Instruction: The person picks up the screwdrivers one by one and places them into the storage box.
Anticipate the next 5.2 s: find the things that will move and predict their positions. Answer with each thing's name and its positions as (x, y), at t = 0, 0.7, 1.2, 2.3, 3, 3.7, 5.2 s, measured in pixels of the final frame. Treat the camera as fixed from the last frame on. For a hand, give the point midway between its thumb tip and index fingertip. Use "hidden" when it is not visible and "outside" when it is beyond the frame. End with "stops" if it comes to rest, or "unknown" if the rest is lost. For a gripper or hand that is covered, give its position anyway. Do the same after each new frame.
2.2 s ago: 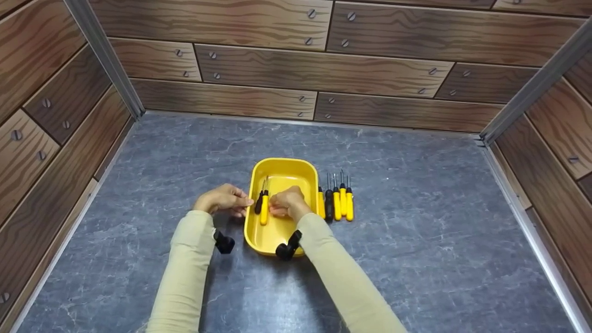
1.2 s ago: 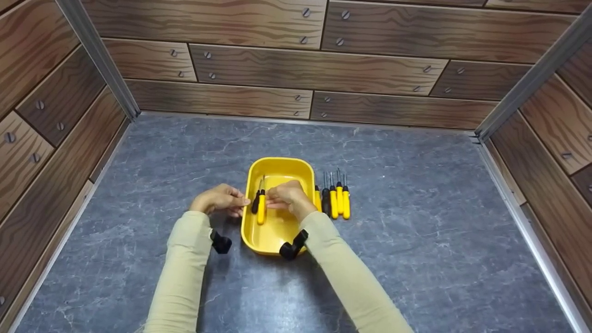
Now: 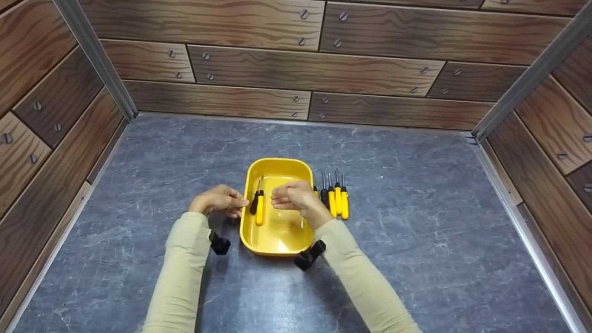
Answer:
right hand: (282, 196) (293, 194) (304, 192) (328, 195) (339, 204) (355, 206) (354, 211)

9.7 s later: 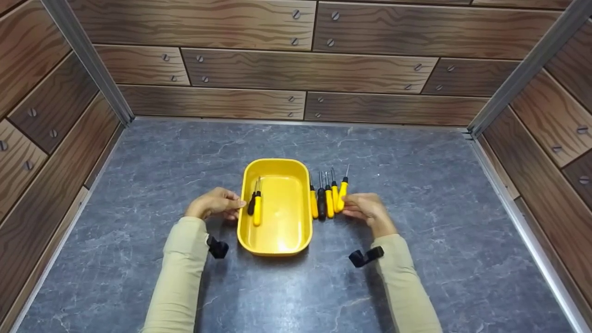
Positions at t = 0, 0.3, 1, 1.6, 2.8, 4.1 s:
yellow-handled screwdriver: (343, 190) (341, 187) (330, 185) (320, 183) (294, 186) (277, 190)
right hand: (348, 203) (346, 201) (337, 199) (327, 198) (303, 200) (285, 204)

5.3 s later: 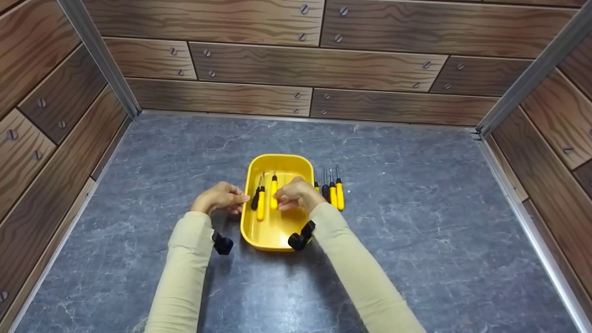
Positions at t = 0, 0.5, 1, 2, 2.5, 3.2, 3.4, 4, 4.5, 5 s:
right hand: (284, 201) (287, 202) (283, 205) (282, 205) (286, 200) (281, 195) (280, 195) (287, 196) (293, 194) (300, 192)

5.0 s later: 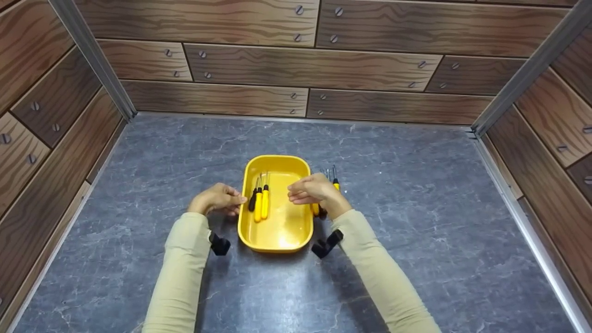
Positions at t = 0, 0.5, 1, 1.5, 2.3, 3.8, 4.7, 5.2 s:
right hand: (297, 193) (306, 190) (317, 189) (322, 189) (335, 193) (344, 198) stops

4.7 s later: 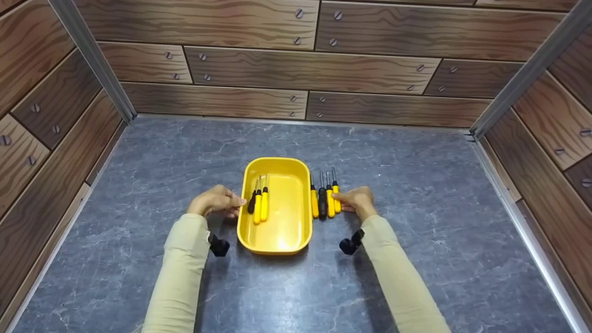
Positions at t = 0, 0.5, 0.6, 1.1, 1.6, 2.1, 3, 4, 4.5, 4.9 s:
yellow-handled screwdriver: (336, 191) (338, 191) (338, 192) (339, 192) (341, 191) (345, 187) (333, 181) (320, 179) (307, 180) (302, 181)
right hand: (343, 200) (346, 200) (346, 200) (346, 201) (348, 200) (351, 197) (340, 190) (329, 189) (319, 191) (314, 191)

